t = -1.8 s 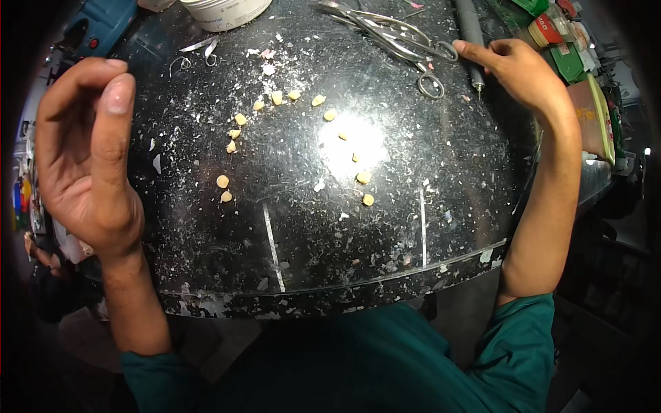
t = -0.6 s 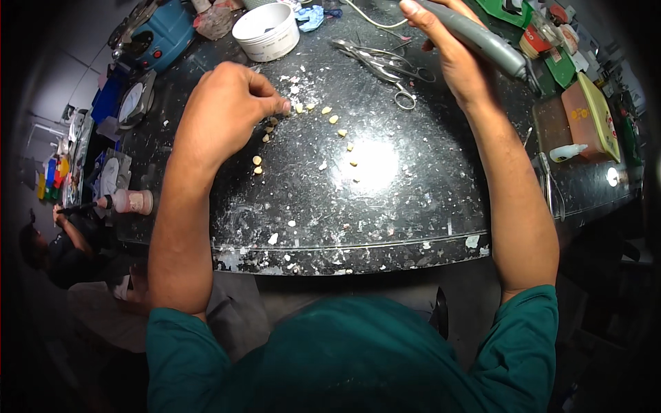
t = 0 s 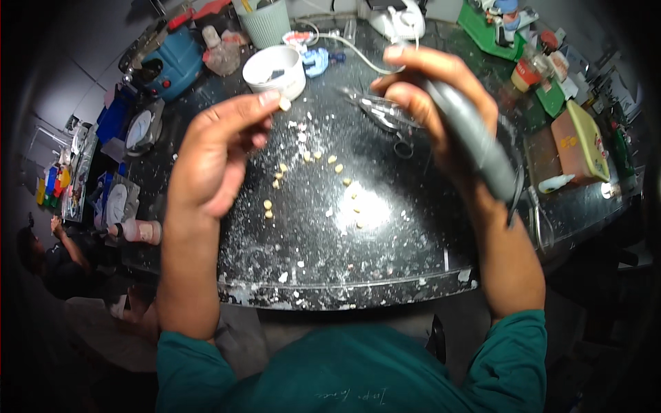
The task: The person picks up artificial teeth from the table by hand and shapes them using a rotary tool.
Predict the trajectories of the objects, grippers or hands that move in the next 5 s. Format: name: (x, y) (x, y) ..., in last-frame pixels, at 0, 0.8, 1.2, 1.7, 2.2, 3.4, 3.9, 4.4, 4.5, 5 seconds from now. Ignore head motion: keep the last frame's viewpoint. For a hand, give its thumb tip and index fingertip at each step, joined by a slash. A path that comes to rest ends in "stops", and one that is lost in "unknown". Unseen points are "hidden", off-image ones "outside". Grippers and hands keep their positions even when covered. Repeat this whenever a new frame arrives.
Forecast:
gray rotary tool: (467, 129) (441, 170) (434, 168) (461, 121) (459, 118) (432, 194) (422, 184) (474, 134) (479, 131) (479, 133)
ivory artificial tooth: (285, 103) (342, 134) (327, 126) (295, 158) stops
ivory artificial tooth: (283, 167) (283, 167) (283, 167) (284, 168) (285, 168) (337, 165) (333, 146) (280, 158) (283, 165) (283, 164)
left hand: (265, 99)/(278, 105) (311, 135)/(334, 134) (307, 122)/(319, 115) (290, 158)/(284, 150) (284, 164)/(279, 158) (315, 160)/(327, 148) (320, 147)/(321, 137) (274, 155)/(273, 155) (275, 161)/(275, 159) (269, 161)/(264, 157)
right hand: (391, 92)/(394, 59) (356, 145)/(384, 108) (359, 136)/(383, 95) (399, 86)/(409, 54) (394, 93)/(403, 61) (343, 175)/(382, 144) (349, 154)/(357, 120) (398, 84)/(423, 53) (412, 80)/(434, 52) (410, 80)/(427, 55)

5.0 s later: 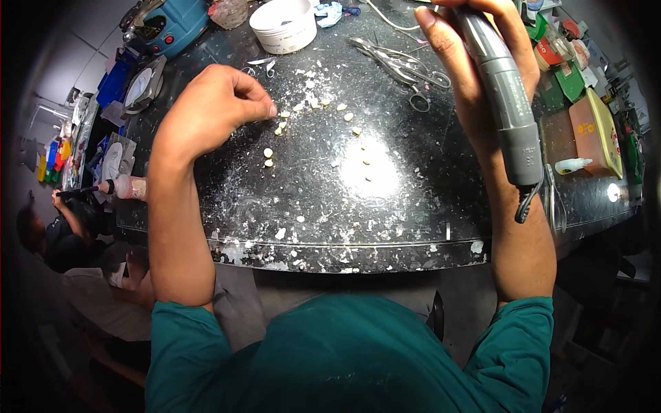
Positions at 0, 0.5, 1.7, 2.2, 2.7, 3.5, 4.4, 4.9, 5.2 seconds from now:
gray rotary tool: (501, 88) (502, 85) (469, 114) (467, 138) (409, 90) (453, 124) (456, 143) (459, 151) (461, 151)
ivory artificial tooth: (278, 131) (276, 132) (338, 107) (341, 100) (341, 91) (342, 77) (324, 71) (329, 77) (330, 78)
left hand: (270, 110)/(265, 107) (266, 133)/(257, 129) (314, 111)/(326, 112) (315, 103)/(341, 92) (263, 45)/(296, 28) (322, 87)/(328, 60) (292, 79)/(313, 54) (295, 87)/(311, 59) (295, 90)/(312, 61)
right hand: (428, 24)/outside (429, 24)/(448, 1) (353, 114)/(368, 63) (350, 110)/(397, 54) (355, 49)/(332, 8) (369, 97)/(375, 53) (366, 124)/(394, 58) (369, 127)/(401, 63) (370, 132)/(400, 67)

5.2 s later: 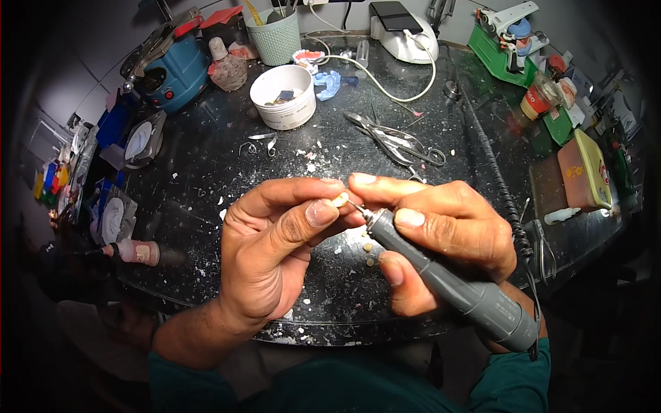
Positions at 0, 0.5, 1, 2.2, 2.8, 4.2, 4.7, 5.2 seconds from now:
gray rotary tool: (452, 281) (453, 279) (453, 282) (455, 281) (459, 272) (445, 287) (468, 258) (434, 297)
right hand: (377, 255)/(408, 213) (377, 259)/(405, 213) (376, 263)/(408, 213) (372, 262)/(410, 218) (367, 261)/(409, 214) (361, 238)/(382, 216) (383, 231)/(404, 197) (357, 241)/(378, 225)

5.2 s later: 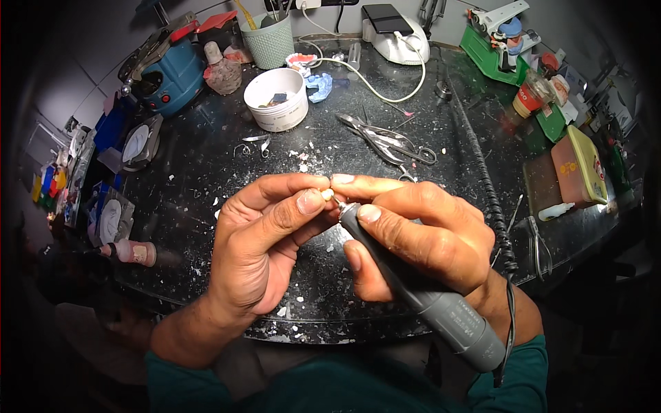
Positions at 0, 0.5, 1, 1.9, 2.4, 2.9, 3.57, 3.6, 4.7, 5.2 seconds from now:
gray rotary tool: (421, 289) (437, 274) (442, 277) (435, 276) (439, 277) (449, 284) (450, 285) (451, 285) (463, 274) (450, 277)
ivory artificial tooth: (326, 194) (325, 188) (327, 194) (320, 184) (322, 190) (324, 213) (322, 217) (323, 216) (325, 220) (322, 211)
left hand: (295, 197)/(314, 179) (295, 190)/(315, 173) (311, 211)/(312, 179) (298, 190)/(313, 166) (302, 200)/(318, 171) (304, 228)/(315, 196) (307, 232)/(307, 201) (307, 232)/(307, 201) (307, 234)/(305, 210) (305, 224)/(308, 194)
right hand: (345, 236)/(363, 218) (347, 234)/(366, 206) (363, 246)/(386, 206) (359, 248)/(386, 211) (359, 254)/(396, 212) (364, 285)/(396, 229) (359, 281)/(380, 225) (359, 281)/(380, 225) (358, 274)/(395, 218) (352, 265)/(377, 224)

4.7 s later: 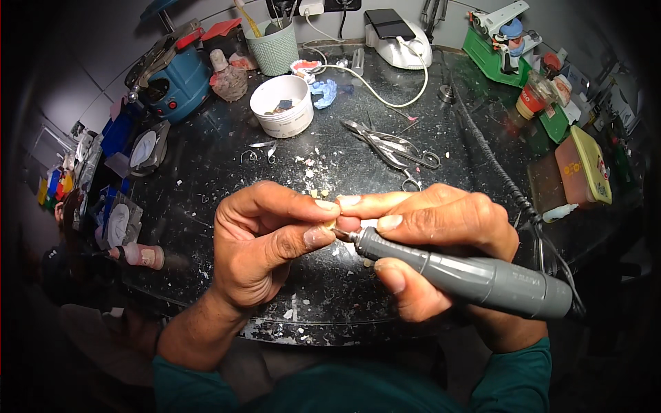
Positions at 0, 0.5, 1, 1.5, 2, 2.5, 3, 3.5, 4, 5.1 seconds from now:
gray rotary tool: (462, 276) (450, 279) (439, 292) (452, 274) (445, 283) (444, 283) (440, 286) stops
ivory artificial tooth: (329, 224) (327, 216) (327, 212) (329, 213) (328, 219) (327, 217) (326, 210) (325, 209) (325, 209) (329, 205)
left hand: (312, 238)/(310, 215) (310, 228)/(313, 200) (312, 226)/(313, 197) (310, 226)/(318, 194) (311, 233)/(313, 204) (308, 229)/(315, 199) (305, 222)/(314, 187) (306, 223)/(307, 184) (305, 225)/(305, 184) (307, 220)/(312, 183)
right hand: (361, 276)/(396, 222) (355, 268)/(379, 228) (350, 266)/(371, 236) (366, 262)/(392, 219) (349, 268)/(373, 233) (349, 262)/(370, 231) (353, 265)/(379, 235) (349, 262)/(380, 230) (355, 274)/(382, 231) (349, 266)/(377, 230)

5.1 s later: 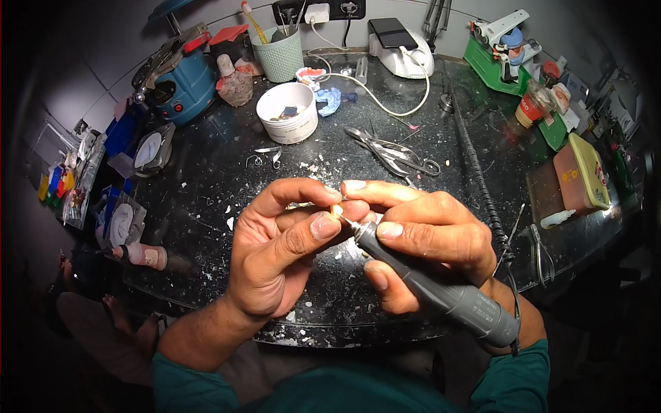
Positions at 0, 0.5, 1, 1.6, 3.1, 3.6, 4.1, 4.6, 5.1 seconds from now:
gray rotary tool: (437, 284) (449, 291) (449, 290) (445, 281) (463, 236) (437, 286) (451, 276) (446, 272) (447, 267)
ivory artificial tooth: (336, 211) (337, 223) (338, 223) (335, 208) (281, 148) (341, 200) (335, 198) (337, 203) (340, 207)
left hand: (314, 224)/(319, 189) (322, 235)/(325, 212) (319, 236)/(324, 214) (308, 216)/(324, 193) (264, 151)/(276, 124) (324, 209)/(342, 178) (322, 217)/(335, 178) (317, 217)/(336, 184) (320, 221)/(335, 186)
right hand: (353, 268)/(383, 234) (370, 279)/(397, 234) (359, 268)/(388, 236) (361, 260)/(390, 226) (397, 200)/(423, 162) (359, 260)/(390, 230) (378, 257)/(404, 221) (370, 253)/(393, 221) (367, 250)/(384, 212)

